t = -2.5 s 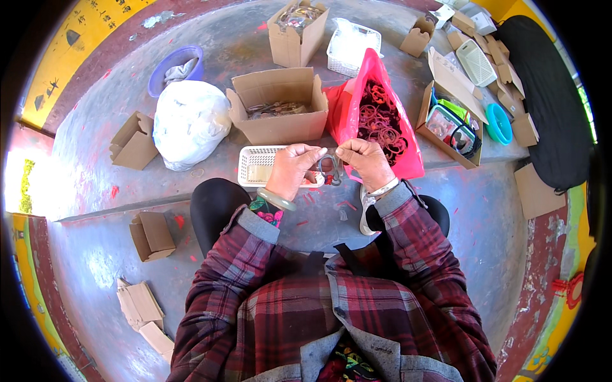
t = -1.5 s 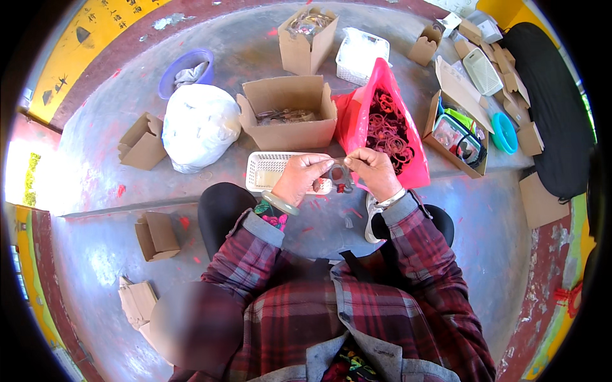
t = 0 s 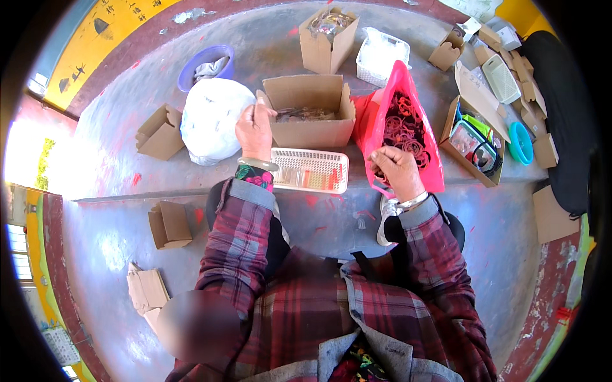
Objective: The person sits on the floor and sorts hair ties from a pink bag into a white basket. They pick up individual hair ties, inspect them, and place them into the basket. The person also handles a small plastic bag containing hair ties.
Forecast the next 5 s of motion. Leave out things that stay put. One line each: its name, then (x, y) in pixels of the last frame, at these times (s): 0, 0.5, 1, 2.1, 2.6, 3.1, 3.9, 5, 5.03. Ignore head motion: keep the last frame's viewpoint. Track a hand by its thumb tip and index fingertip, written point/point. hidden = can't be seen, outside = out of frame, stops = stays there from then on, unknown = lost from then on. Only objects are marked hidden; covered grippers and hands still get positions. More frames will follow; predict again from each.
left hand: (263, 102)/(272, 113) (319, 181)/(318, 179) (317, 175)/(318, 173) (322, 178)/(322, 177) (320, 178)/(319, 178) (321, 179)/(319, 180) (319, 179)/(317, 181) (344, 152)/(346, 152) (344, 152)/(346, 153)
right hand: (375, 156)/(370, 162) (370, 160)/(365, 167) (362, 166)/(360, 173) (359, 171)/(356, 175) (357, 171)/(356, 176) (355, 172)/(355, 177) (354, 173)/(353, 178) (372, 157)/(370, 160) (363, 164)/(362, 164)

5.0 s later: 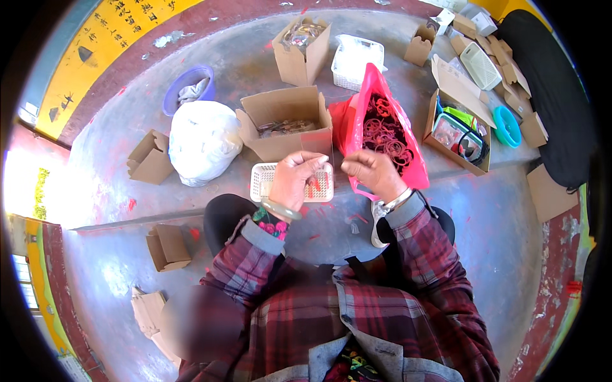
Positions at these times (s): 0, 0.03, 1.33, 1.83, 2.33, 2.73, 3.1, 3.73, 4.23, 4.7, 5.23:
small empty clear plastic bag: (317, 176) (316, 176) (327, 159) (327, 158) (329, 162) (330, 163) (328, 161) (337, 147) (322, 161) (331, 152) (330, 156)
left hand: (321, 159)/(324, 160) (320, 160)/(323, 160) (320, 163)/(326, 165) (318, 165)/(329, 166) (325, 172)/(332, 170) (327, 176)/(333, 172) (325, 174)/(330, 172) (327, 169)/(331, 164) (323, 167)/(333, 166) (327, 167)/(334, 170) (330, 170)/(334, 172)
right hand: (349, 162)/(348, 164) (341, 169)/(340, 169) (335, 173)/(338, 178) (334, 175)/(339, 177) (340, 177)/(345, 181) (339, 181)/(344, 185) (337, 180)/(341, 184) (343, 165)/(351, 165) (339, 171)/(343, 169) (342, 177)/(341, 179) (342, 176)/(342, 176)

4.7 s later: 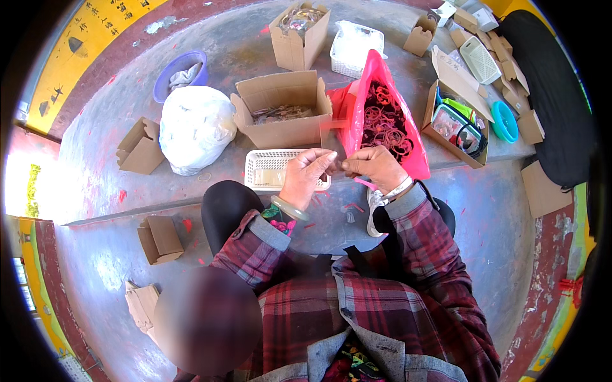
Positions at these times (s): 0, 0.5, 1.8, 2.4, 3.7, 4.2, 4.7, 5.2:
small empty clear plastic bag: (334, 139) (332, 144) (326, 152) (326, 153) (334, 153) (334, 152) (337, 159) (335, 167)
left hand: (330, 156)/(337, 159) (332, 159)/(336, 161) (329, 161)/(333, 158) (331, 162)/(333, 158) (332, 164)/(335, 162) (332, 163)/(327, 162) (331, 165)/(328, 163) (333, 175)/(335, 168)
right hand: (345, 166)/(343, 168) (345, 165)/(345, 165) (336, 175)/(344, 177) (338, 173)/(343, 174) (347, 171)/(342, 164) (348, 165)/(343, 155) (348, 162)/(346, 153) (340, 168)/(341, 164)

